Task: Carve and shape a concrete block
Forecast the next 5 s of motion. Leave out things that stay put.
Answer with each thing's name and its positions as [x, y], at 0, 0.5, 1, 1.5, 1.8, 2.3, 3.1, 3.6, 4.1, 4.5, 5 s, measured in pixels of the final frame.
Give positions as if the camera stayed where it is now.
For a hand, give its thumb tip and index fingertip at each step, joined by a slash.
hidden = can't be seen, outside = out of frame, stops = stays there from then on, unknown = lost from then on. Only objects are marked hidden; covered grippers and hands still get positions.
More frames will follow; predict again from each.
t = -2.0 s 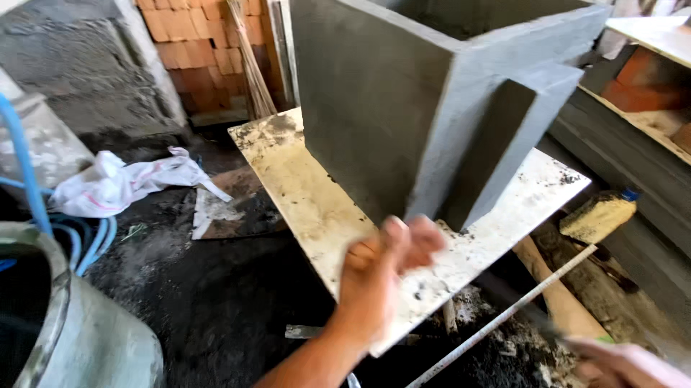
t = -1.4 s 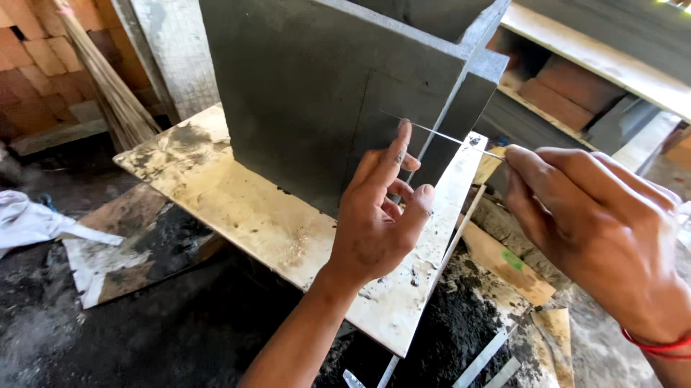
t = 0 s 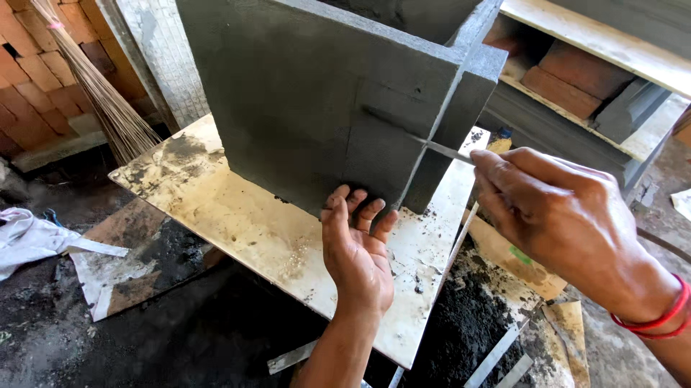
long metal carving knife: [464, 158] [471, 198] [446, 209] [443, 191] [442, 184] [433, 211] [451, 190] [482, 146] [468, 137] [465, 138] [466, 155]
clump of dark cement shavings: hidden [348, 228] [361, 235] [355, 237] stops
left hand: [336, 204]/[344, 189] [311, 209]/[326, 189] [323, 224]/[346, 205] [321, 222]/[340, 209] [322, 227]/[340, 212] [325, 226]/[329, 220] [317, 223]/[325, 217] [323, 228]/[327, 224] [325, 227]/[331, 221] [322, 231]/[330, 226] [322, 232]/[325, 226]
right hand: [479, 185]/[474, 159] [490, 231]/[485, 196] [462, 233]/[457, 206] [458, 212]/[454, 188] [458, 201]/[454, 181] [450, 231]/[445, 209] [466, 213]/[460, 197] [508, 167]/[500, 154] [488, 156]/[485, 144] [486, 161]/[482, 141] [481, 172]/[486, 163]

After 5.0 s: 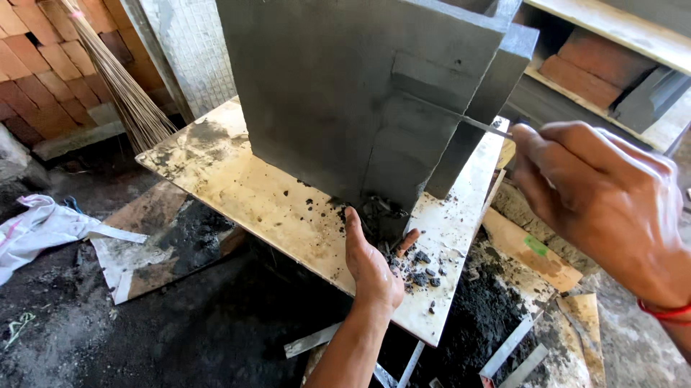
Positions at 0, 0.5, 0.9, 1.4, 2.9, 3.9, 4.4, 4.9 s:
long metal carving knife: [500, 131] [492, 138] [496, 169] [463, 186] [495, 171] [487, 143] [482, 128] [498, 160]
right hand: [514, 149]/[520, 139] [503, 163]/[505, 148] [514, 193]/[508, 172] [475, 207]/[476, 184] [511, 181]/[513, 171] [505, 157]/[502, 152] [499, 141]/[497, 133] [512, 177]/[513, 166]

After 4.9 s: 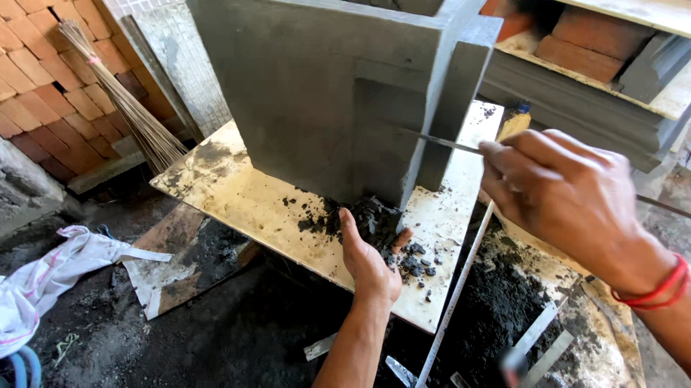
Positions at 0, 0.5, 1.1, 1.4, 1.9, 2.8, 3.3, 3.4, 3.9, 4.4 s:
long metal carving knife: [472, 150] [594, 171] [557, 219] [486, 202] [424, 178] [427, 170] [436, 155] [437, 154] [442, 145] [460, 172]
clump of dark cement shavings: [377, 225] [483, 251] hidden hidden hidden hidden hidden hidden hidden hidden
left hand: [344, 212]/[344, 212] [480, 234]/[481, 231] [509, 188]/[520, 196] [423, 185]/[442, 184] [385, 180]/[389, 174] [386, 172]/[386, 161] [393, 187]/[393, 179] [390, 189]/[391, 179] [382, 191]/[384, 185] [379, 190]/[385, 189]
right hand: [486, 165]/[487, 154] [609, 200]/[615, 174] [595, 246]/[568, 213] [527, 233]/[503, 204] [440, 200]/[435, 179] [440, 188]/[437, 171] [447, 168]/[444, 160] [447, 165]/[446, 158] [454, 158]/[450, 149] [476, 184]/[477, 176]

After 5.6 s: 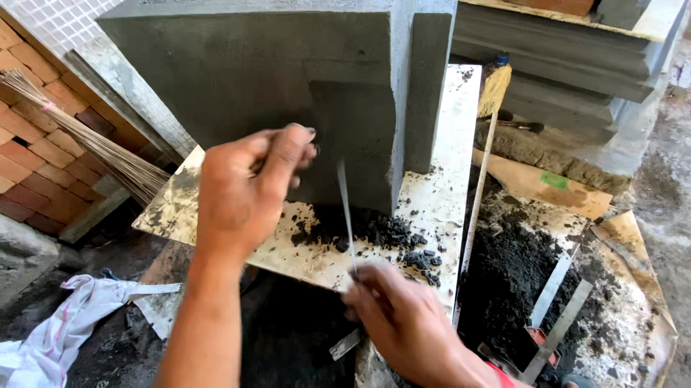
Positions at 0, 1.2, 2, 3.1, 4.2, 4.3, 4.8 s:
long metal carving knife: [352, 253] [318, 204] [320, 215] [476, 172] [452, 141] stops
left hand: [309, 142]/[319, 149] [312, 152]/[315, 155] [323, 165]/[315, 179] [420, 199]/[430, 185] [461, 215]/[442, 147] [466, 221]/[464, 169] [454, 269]/[460, 250]
right hand: [352, 290]/[352, 280] [319, 212]/[317, 213] [320, 221]/[316, 223] [507, 187]/[499, 169] [469, 152]/[466, 136] [472, 152]/[467, 136] [471, 150]/[464, 141]

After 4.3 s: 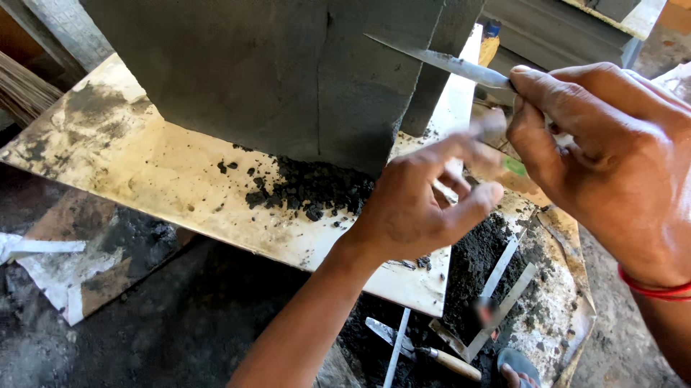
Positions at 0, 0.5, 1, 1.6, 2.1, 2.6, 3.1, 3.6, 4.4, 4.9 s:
long metal carving knife: [497, 80] [494, 82] [495, 81] [495, 81] [481, 78] [488, 79] [486, 77] [460, 79] [471, 82] [501, 85]
left hand: [494, 189]/[494, 122] [457, 249]/[460, 226] [454, 256]/[429, 255] [454, 259]/[441, 249] [451, 261]/[433, 257] [448, 264]/[438, 251] [447, 264]/[444, 246] [451, 263]/[457, 247] stops
right hand: [517, 97]/[515, 75] [518, 94]/[510, 80] [520, 90]/[511, 76] [520, 95]/[513, 74] [502, 96]/[498, 71] [502, 96]/[504, 70] [506, 99]/[503, 70] [478, 100]/[474, 73] [491, 111]/[488, 78] [517, 114]/[516, 82]

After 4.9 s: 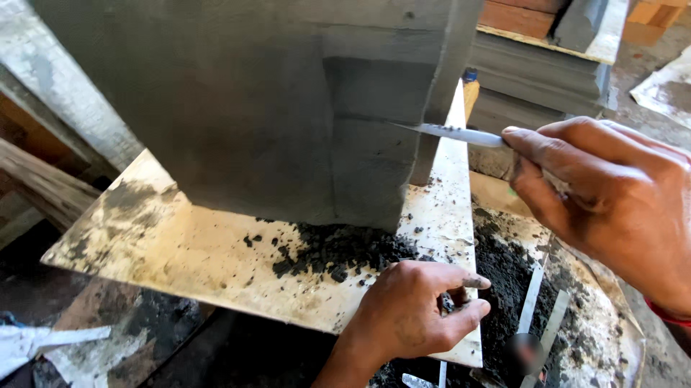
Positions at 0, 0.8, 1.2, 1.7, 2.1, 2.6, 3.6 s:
long metal carving knife: [491, 140] [463, 131] [458, 128] [461, 136] [499, 146] [550, 154] [458, 122]
left hand: [484, 307]/[485, 287] [474, 310]/[463, 302] [471, 310]/[450, 307] [475, 313]/[472, 283] [481, 309]/[473, 290] [479, 308]/[481, 283] [483, 309]/[484, 286]
right hand: [511, 162]/[504, 136] [485, 146]/[478, 123] [479, 145]/[468, 120] [484, 145]/[473, 128] [521, 158]/[512, 137] [579, 181]/[572, 140] [476, 139]/[477, 129]

